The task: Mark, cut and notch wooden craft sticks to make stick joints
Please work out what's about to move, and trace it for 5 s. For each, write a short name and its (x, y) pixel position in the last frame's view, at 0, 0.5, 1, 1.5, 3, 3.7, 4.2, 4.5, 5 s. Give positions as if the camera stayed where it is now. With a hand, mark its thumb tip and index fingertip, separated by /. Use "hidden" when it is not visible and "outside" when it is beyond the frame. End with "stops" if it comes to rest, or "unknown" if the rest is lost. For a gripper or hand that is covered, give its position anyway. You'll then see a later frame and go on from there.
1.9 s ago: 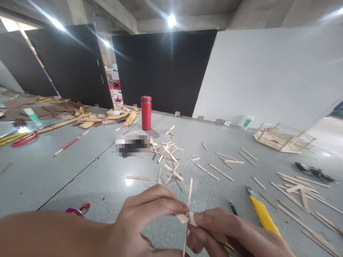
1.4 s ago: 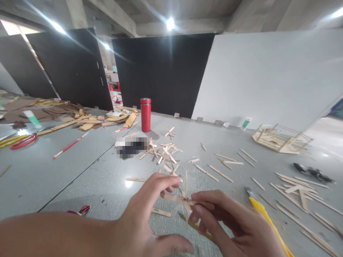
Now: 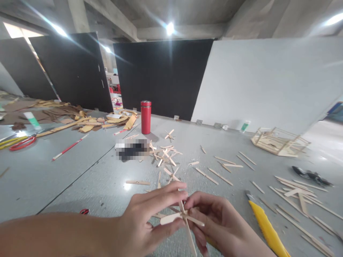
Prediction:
three-stick wooden cross joint: (184, 216) (189, 220) (188, 212) (199, 199) (182, 193) (182, 192) (182, 193) stops
left hand: (179, 224)/(188, 194) (181, 225)/(194, 199) (177, 216)/(186, 192) (178, 188)/(174, 193) (171, 191)/(177, 194) (181, 205)/(175, 174) (189, 242)/(188, 183) (190, 239)/(190, 182) (192, 238)/(193, 190)
right hand: (184, 208)/(184, 215) (187, 203)/(188, 215) (185, 201)/(185, 206) (195, 186)/(197, 197) (204, 182)/(193, 190) (192, 189)/(187, 192) (193, 191)/(188, 195) (191, 193)/(186, 199) (187, 197)/(187, 198)

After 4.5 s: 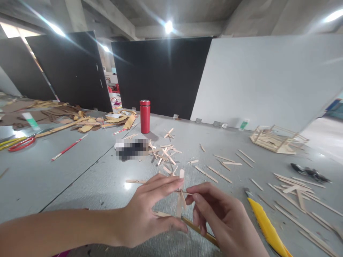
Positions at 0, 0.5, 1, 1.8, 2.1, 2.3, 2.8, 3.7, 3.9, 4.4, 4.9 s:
left hand: (190, 236)/(189, 180) (191, 235)/(192, 187) (195, 254)/(189, 197) (171, 190)/(178, 189) (175, 194)/(182, 192) (180, 204)/(185, 192) (176, 207)/(185, 195) (173, 196)/(187, 189) (174, 196)/(186, 181) (182, 212)/(174, 173) (175, 199)/(180, 184)
right hand: (190, 191)/(186, 196) (187, 194)/(186, 196) (188, 198)/(186, 207) (190, 193)/(188, 181) (187, 198)/(183, 195) (188, 197)/(183, 196) (186, 196)/(186, 202) (196, 194)/(194, 184) (192, 197)/(186, 193) (192, 203)/(190, 206) (189, 202)/(186, 205)

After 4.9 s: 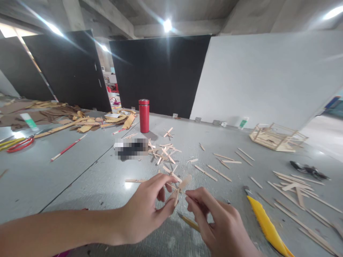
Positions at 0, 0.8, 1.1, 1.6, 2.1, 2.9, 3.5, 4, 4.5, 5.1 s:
three-stick wooden cross joint: (179, 190) (173, 193) (171, 197) (170, 191) (175, 194) (159, 186) stops
plain wooden craft stick: hidden hidden hidden hidden hidden hidden (199, 252) (192, 255) (190, 233) (186, 219)
black pen: hidden (249, 238) (249, 238) (249, 238) (249, 238) (249, 238) (249, 238) (249, 238) (246, 235) (258, 249)
notched wooden craft stick: (163, 214) (163, 214) (163, 214) (163, 214) (163, 214) (163, 214) (163, 214) (151, 211) (157, 203) (163, 197)
left hand: (175, 198)/(179, 183) (169, 192)/(169, 203) (170, 193)/(170, 202) (163, 186)/(174, 177) (169, 198)/(183, 191) (163, 197)/(170, 195) outside outside (174, 234)/(184, 235) (174, 239)/(186, 220)
right hand: (189, 200)/(186, 204) (183, 194)/(180, 192) (213, 159)/(209, 179) (219, 209)/(198, 186) (248, 211)/(241, 209) (294, 218)/(282, 214) outside unknown

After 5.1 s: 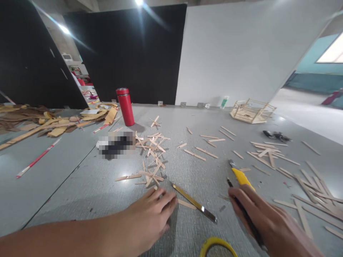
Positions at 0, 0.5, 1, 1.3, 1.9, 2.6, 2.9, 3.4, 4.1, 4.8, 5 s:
plain wooden craft stick: (181, 203) (182, 206) (185, 212) (186, 211) (180, 208) (179, 205) (178, 205) (178, 206) (179, 205) stops
black pen: (245, 213) (233, 219) (219, 217) (201, 203) (210, 199) (210, 201) (209, 200) (208, 201) (211, 199) (216, 200) (216, 199)
slim yellow craft knife: (193, 202) (193, 202) (190, 187) (181, 178) stops
notched wooden craft stick: (155, 188) (154, 190) (146, 196) stops
left hand: (171, 224)/(181, 203) (176, 231)/(182, 209) (178, 242)/(178, 219) (176, 241)/(176, 220) (171, 236)/(167, 231) (175, 237)/(178, 218) (174, 235)/(177, 221) (175, 238)/(177, 221) (175, 237)/(177, 220) (173, 236)/(179, 216) (175, 236)/(178, 217)
right hand: (240, 205)/(224, 195) (223, 202)/(210, 190) (205, 196)/(194, 196) (187, 179)/(188, 188) (177, 202)/(187, 208) (176, 200)/(194, 212) (176, 199)/(193, 211) (177, 200)/(194, 212) (178, 200)/(194, 214) (181, 198)/(194, 211) (181, 195)/(195, 209)

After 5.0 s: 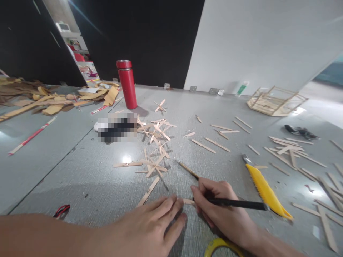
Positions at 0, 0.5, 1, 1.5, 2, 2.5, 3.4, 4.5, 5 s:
black pen: (234, 203) (232, 202) (223, 197) (222, 197) (221, 198) (222, 198) (221, 198) stops
left hand: (179, 236)/(183, 214) (180, 240)/(181, 222) (176, 237)/(182, 214) (176, 234)/(182, 213) (172, 234)/(185, 217) (171, 233)/(185, 218) (173, 231)/(180, 215) unknown

